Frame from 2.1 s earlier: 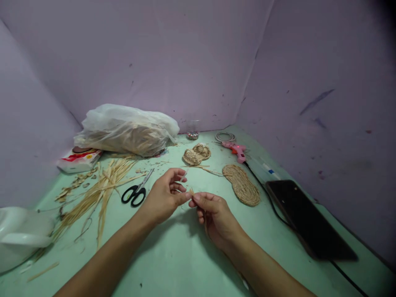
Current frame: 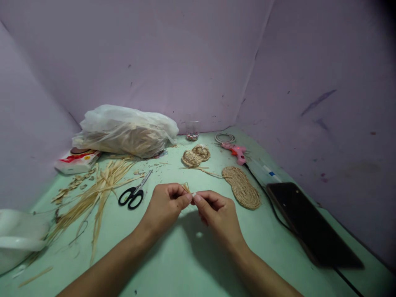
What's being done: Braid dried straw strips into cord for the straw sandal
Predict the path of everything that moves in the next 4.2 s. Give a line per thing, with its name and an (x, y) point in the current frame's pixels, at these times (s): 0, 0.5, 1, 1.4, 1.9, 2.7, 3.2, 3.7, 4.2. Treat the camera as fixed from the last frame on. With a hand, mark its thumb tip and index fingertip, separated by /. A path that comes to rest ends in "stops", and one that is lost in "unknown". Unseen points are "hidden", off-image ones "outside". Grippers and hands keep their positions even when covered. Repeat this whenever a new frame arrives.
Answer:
braided straw cord: (190, 193) (203, 183) (193, 195) (195, 195) (194, 195) (242, 200) (194, 204) (195, 188) (195, 188)
left hand: (194, 196)/(188, 203) (193, 189)/(183, 182) (193, 195)/(191, 203) (194, 195)/(197, 202) (193, 193)/(194, 199) (187, 194)/(188, 199) (180, 203)/(193, 210) (177, 185)/(178, 190) (186, 191)/(193, 204)
right hand: (195, 196)/(191, 201) (207, 191)/(204, 191) (200, 204)/(192, 199) (197, 195)/(198, 202) (197, 198)/(193, 197) (197, 206)/(191, 205) (198, 200)/(197, 206) (203, 194)/(202, 198) (206, 197)/(202, 197)

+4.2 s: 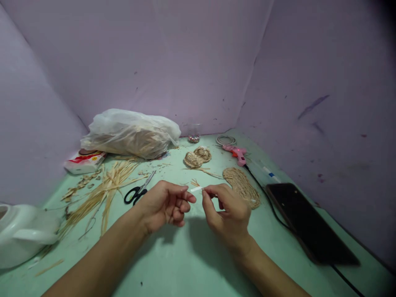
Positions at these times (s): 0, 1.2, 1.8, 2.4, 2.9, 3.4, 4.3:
braided straw cord: (197, 186) (195, 188) (199, 217) (200, 187) (198, 198) (217, 240) (192, 197)
left hand: (189, 189)/(195, 201) (199, 198)/(195, 205) (189, 210)/(203, 213) (194, 194)/(195, 190) (197, 194)/(198, 197) (197, 203)/(200, 206) (191, 188)/(196, 195)
right hand: (208, 195)/(204, 195) (205, 195)/(203, 197) (210, 219)/(213, 218) (207, 193)/(209, 196) (200, 201)/(202, 206) (205, 204)/(204, 208) (202, 203)/(196, 201)

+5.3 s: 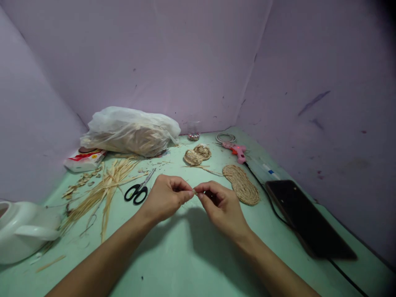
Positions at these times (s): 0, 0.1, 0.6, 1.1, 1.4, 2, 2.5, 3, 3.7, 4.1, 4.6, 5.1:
braided straw cord: (195, 193) (194, 192) (195, 197) (193, 196) (194, 196) (196, 194) (190, 194) (194, 195) (201, 198) (194, 197) (195, 193) (202, 212)
left hand: (195, 194)/(192, 196) (194, 195)/(192, 196) (197, 200)/(195, 203) (192, 194)/(190, 199) (193, 196)/(192, 201) (190, 191)/(187, 195) (187, 180)/(185, 189) (187, 195)/(191, 202) (180, 196)/(186, 199) (187, 198)/(187, 205) (187, 197)/(187, 203) (187, 199)/(186, 207)
right hand: (200, 195)/(194, 194) (200, 194)/(195, 194) (196, 198)/(200, 207) (198, 201)/(194, 199) (198, 199)/(192, 197) (198, 200)/(194, 195) (196, 197)/(194, 201) (196, 196)/(196, 203) (198, 190)/(193, 200) (196, 195)/(199, 202) (201, 188)/(196, 187) (199, 197)/(199, 199)

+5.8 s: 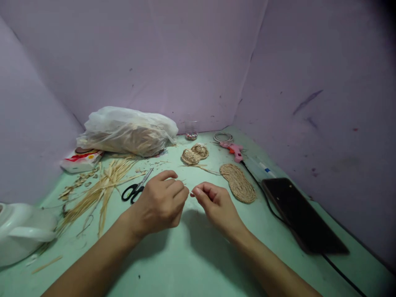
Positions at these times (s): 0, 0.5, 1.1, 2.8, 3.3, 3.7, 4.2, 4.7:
braided straw cord: (191, 193) (219, 247) (186, 199) (205, 240) (181, 204) (183, 196) (177, 200) (166, 209)
left hand: (184, 196)/(185, 201) (187, 198)/(191, 198) (191, 189)/(176, 208) (173, 210)/(171, 192) (176, 190)/(172, 201) (168, 179)/(175, 186) (159, 178)/(158, 181) (151, 175)/(148, 180)
right hand: (194, 189)/(194, 198) (197, 198)/(209, 206) (188, 203)/(187, 213) (193, 192)/(188, 202) (183, 204)/(180, 218) (186, 200)/(184, 214) (183, 211)/(175, 217) (175, 235)/(173, 238)

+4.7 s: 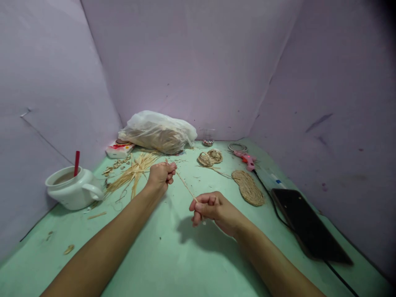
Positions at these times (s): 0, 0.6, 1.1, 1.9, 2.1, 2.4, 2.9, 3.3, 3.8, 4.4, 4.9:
braided straw cord: (187, 189) (195, 184) (193, 180) (193, 188) (197, 192) (198, 200) (196, 188) (198, 199) (199, 205) (202, 207) (206, 198)
left hand: (177, 164)/(175, 167) (198, 179)/(196, 183) (205, 186)/(201, 191) (197, 179)/(190, 183) (203, 185)/(197, 188) (197, 181)/(193, 185) (199, 180)/(193, 185) (200, 184)/(195, 188) (205, 190)/(199, 193) (210, 203)/(205, 206) (211, 202)/(203, 204)
right hand: (196, 203)/(192, 208) (205, 183)/(197, 189) (198, 193)/(199, 197) (194, 207)/(193, 206) (196, 194)/(196, 201) (195, 201)/(199, 207) (195, 202)/(191, 199) (195, 203)/(196, 205) (208, 185)/(203, 186) (210, 182)/(213, 189) (212, 182)/(212, 187)

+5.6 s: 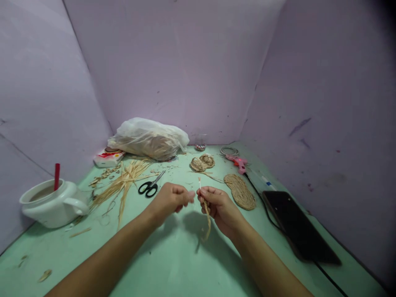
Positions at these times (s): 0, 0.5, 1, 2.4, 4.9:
braided straw cord: (207, 214) (173, 194) (184, 186) (169, 164) (169, 164)
bunch of dried straw strips: (123, 181) (123, 181) (123, 181) (123, 181) (130, 168)
left hand: (196, 194)/(192, 204) (173, 171)/(171, 174) (162, 169)/(162, 168) (116, 166)/(112, 168) (126, 174)/(126, 174)
right hand: (199, 190)/(197, 194) (192, 195)/(189, 201) (186, 203)/(183, 207) (206, 183)/(206, 184) unknown

